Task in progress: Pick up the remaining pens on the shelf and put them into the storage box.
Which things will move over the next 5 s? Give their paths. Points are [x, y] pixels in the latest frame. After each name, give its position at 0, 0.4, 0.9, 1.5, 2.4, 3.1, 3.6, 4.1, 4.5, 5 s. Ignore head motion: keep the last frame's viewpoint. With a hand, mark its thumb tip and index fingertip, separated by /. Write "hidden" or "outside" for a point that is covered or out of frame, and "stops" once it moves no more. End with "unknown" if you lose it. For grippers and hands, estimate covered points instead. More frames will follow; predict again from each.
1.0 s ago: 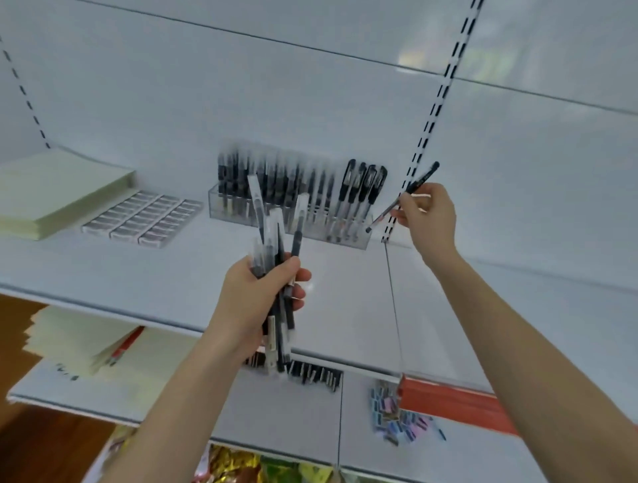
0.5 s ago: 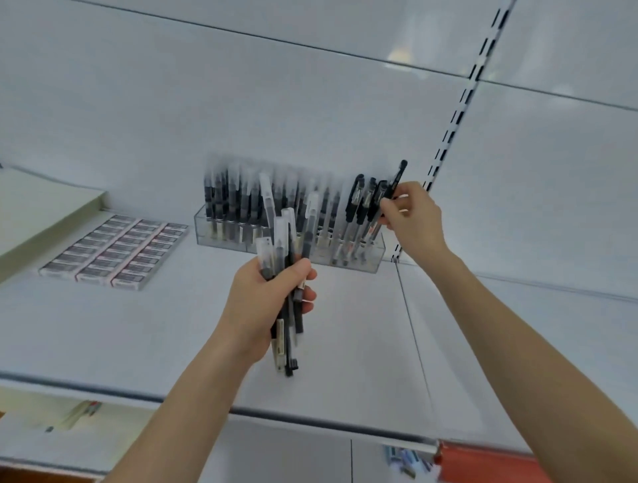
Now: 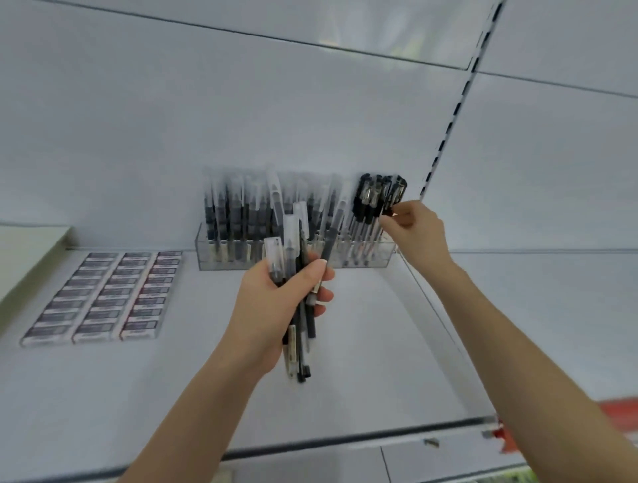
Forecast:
bunch of pens: [296, 289] [298, 301] [262, 302] [286, 303] [252, 320] [277, 324] [260, 321] [263, 321] [292, 314] [317, 317]
clear-capped pen: [327, 251] [341, 251] [334, 211] hidden hidden hidden hidden hidden hidden hidden
clear-capped pen: hidden [313, 276] [281, 275] [311, 276] [324, 211] hidden hidden hidden hidden hidden
clear-capped pen: [280, 217] [293, 224] [243, 225] [275, 226] [266, 240] [300, 247] [347, 205] [335, 217] hidden hidden
black-capped gel pen: hidden hidden hidden hidden [271, 302] [304, 298] [276, 304] [287, 293] [316, 292] [416, 239]
left hand: [321, 260]/[323, 256] [328, 275]/[327, 269] [290, 271]/[285, 268] [317, 269]/[315, 264] [277, 283]/[285, 278] [306, 283]/[313, 280] [282, 280]/[287, 266] [288, 281]/[295, 268] [318, 274]/[323, 264] [333, 269]/[346, 272]
right hand: [384, 214]/[389, 211] [353, 209]/[349, 220] [338, 176]/[335, 174] [314, 229]/[311, 240] [331, 162]/[332, 166] [306, 198]/[300, 211] [359, 164]/[366, 165] [343, 180]/[345, 192] [357, 207]/[348, 225] [444, 207]/[436, 216]

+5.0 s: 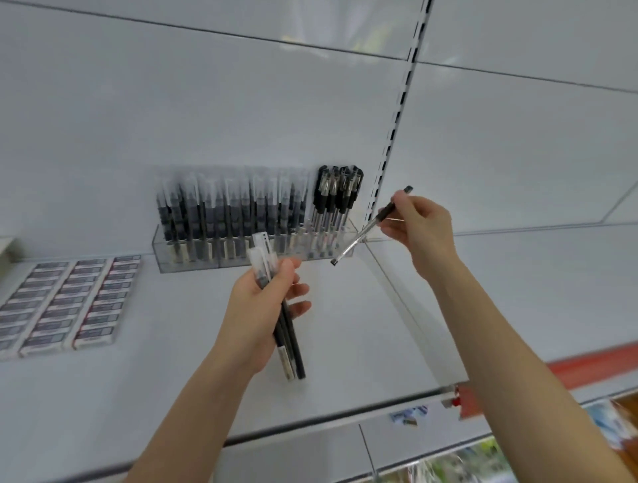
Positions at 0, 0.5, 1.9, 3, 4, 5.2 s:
bunch of pens: [277, 307] [300, 305] [269, 298] [287, 285] hidden hidden
black-capped gel pen: [372, 225] [365, 187] hidden hidden hidden hidden
clear-capped pen: hidden hidden [274, 290] [300, 274] [301, 201] hidden
clear-capped pen: hidden hidden [265, 305] [275, 298] [264, 315] [326, 193]
left hand: [289, 259]/[303, 261] [309, 256]/[313, 257] [281, 258]/[286, 250] [298, 254]/[300, 245] [257, 240]/[260, 269] [307, 318]/[283, 300]
right hand: [395, 193]/[388, 202] [376, 158]/[375, 156] [354, 133]/[350, 128] [307, 180]/[302, 186] [304, 155]/[301, 153] [339, 142]/[334, 135]

